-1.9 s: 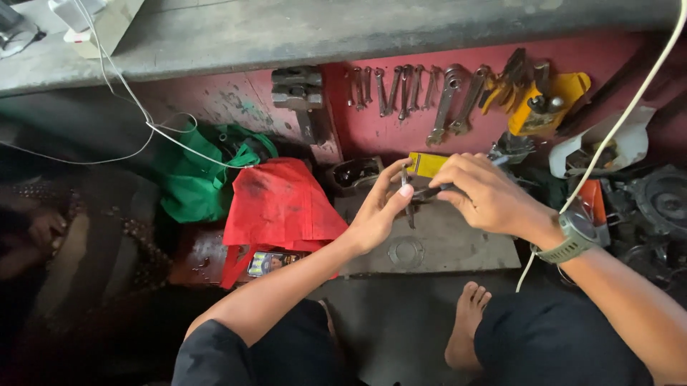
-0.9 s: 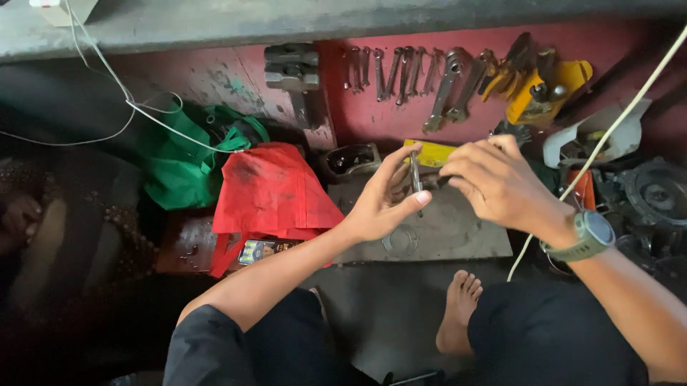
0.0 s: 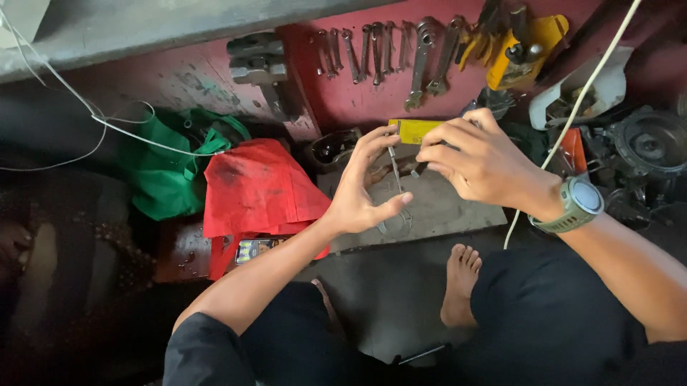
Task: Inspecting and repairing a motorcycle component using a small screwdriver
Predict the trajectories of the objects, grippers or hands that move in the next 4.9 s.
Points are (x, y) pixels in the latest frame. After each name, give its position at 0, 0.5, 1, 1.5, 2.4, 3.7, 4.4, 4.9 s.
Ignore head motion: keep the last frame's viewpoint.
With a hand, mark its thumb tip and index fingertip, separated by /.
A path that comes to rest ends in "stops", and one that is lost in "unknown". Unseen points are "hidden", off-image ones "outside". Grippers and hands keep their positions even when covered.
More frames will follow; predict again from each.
small dark strip-like tool: (422, 168) (425, 158) (424, 169) (425, 162) (425, 167) (434, 159) stops
left hand: (412, 195)/(399, 135) (411, 203)/(399, 136) (410, 205)/(400, 138) (410, 205)/(400, 138) (414, 213)/(407, 142) stops

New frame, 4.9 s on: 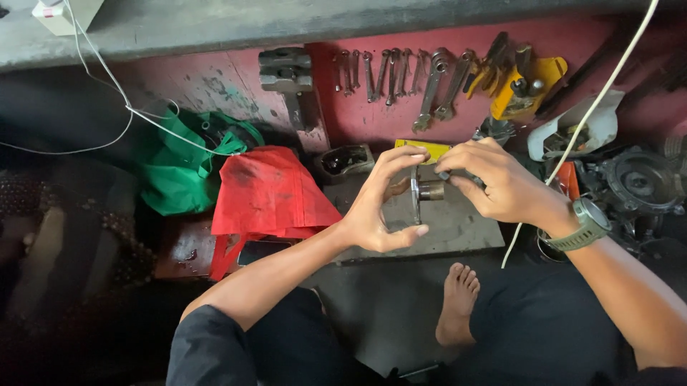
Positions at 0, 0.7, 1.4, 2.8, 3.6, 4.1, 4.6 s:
left hand: (426, 226)/(423, 155) (426, 223)/(419, 152) (425, 221)/(414, 146) (430, 224)/(420, 149) (425, 220)/(411, 144) (426, 223)/(413, 146) (426, 224)/(414, 149)

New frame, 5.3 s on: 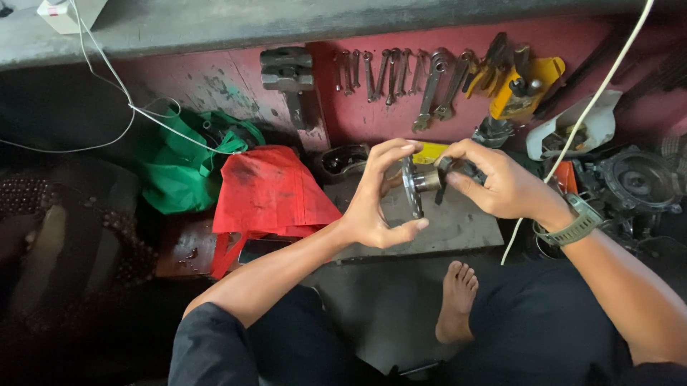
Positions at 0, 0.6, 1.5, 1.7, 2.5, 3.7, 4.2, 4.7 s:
left hand: (426, 220)/(412, 145) (425, 218)/(404, 141) (427, 216)/(404, 138) stops

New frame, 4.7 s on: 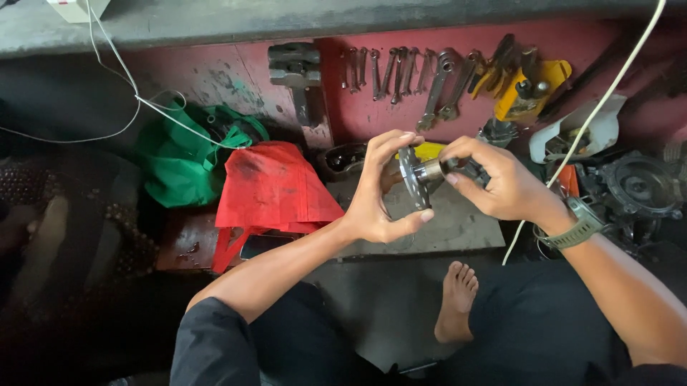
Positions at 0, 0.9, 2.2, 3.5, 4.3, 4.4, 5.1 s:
perforated metal gear disc with shaft: (416, 177) (418, 171) (423, 174) (400, 160) (398, 165) stops
small dark strip-like tool: (456, 165) (461, 164) (473, 156) (449, 140) (449, 152) stops
left hand: (432, 214)/(409, 133) (433, 212)/(404, 128) (430, 217)/(408, 135) (415, 197)/(376, 116) (408, 204)/(373, 119) stops
right hand: (452, 176)/(442, 161) (450, 175)/(441, 161) (472, 167)/(461, 153) (448, 157)/(451, 127) (445, 165)/(443, 147) (445, 162)/(442, 147) (448, 165)/(438, 144)

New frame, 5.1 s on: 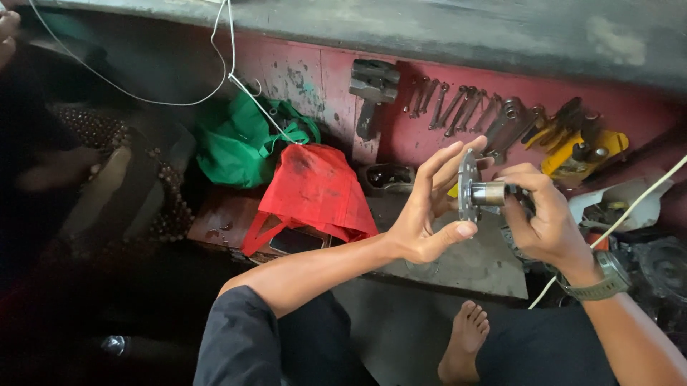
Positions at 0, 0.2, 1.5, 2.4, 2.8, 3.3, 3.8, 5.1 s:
perforated metal gear disc with shaft: (471, 192) (473, 193) (464, 185) (468, 187) (459, 176) (455, 173) (460, 178) (453, 184)
small dark strip-like tool: (514, 191) (518, 191) (509, 191) (513, 187) (502, 190) (503, 175) (501, 191) (500, 191)
left hand: (472, 232)/(458, 146) (475, 235)/(464, 149) (464, 215)/(452, 140) (469, 214)/(453, 140) (457, 192)/(440, 132) (448, 186)/(437, 128) (453, 187)/(457, 135) (427, 165)/(461, 137)
right hand: (506, 202)/(505, 179) (507, 199)/(508, 180) (503, 197)/(502, 179) (510, 196)/(513, 177) (497, 197)/(504, 176) (503, 189)/(509, 165) (505, 196)/(502, 184) (499, 199)/(509, 182)

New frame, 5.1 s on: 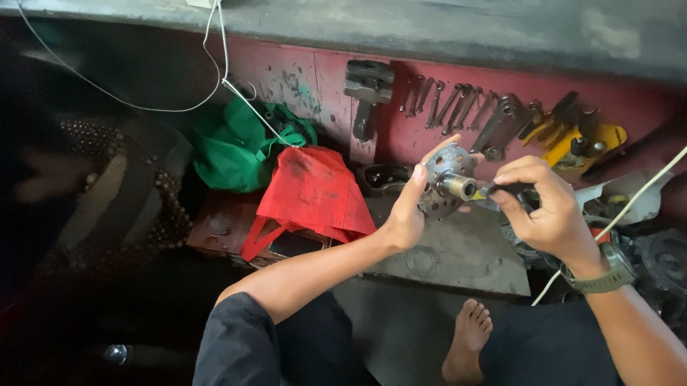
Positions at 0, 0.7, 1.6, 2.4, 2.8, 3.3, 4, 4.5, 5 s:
left hand: (421, 165)/(455, 136) (423, 163)/(459, 137) (425, 162)/(460, 138) (426, 169)/(465, 142) (431, 171)/(470, 144) (431, 176)/(471, 149) (428, 168)/(469, 142) (426, 164)/(465, 139) (427, 162)/(463, 138)
right hand: (495, 197)/(504, 180) (496, 192)/(497, 175) (492, 191)/(493, 173) (492, 191)/(496, 174) (496, 190)/(500, 173) (493, 196)/(492, 181) (489, 193)/(486, 185) (496, 187)/(496, 172) (491, 191)/(490, 180)

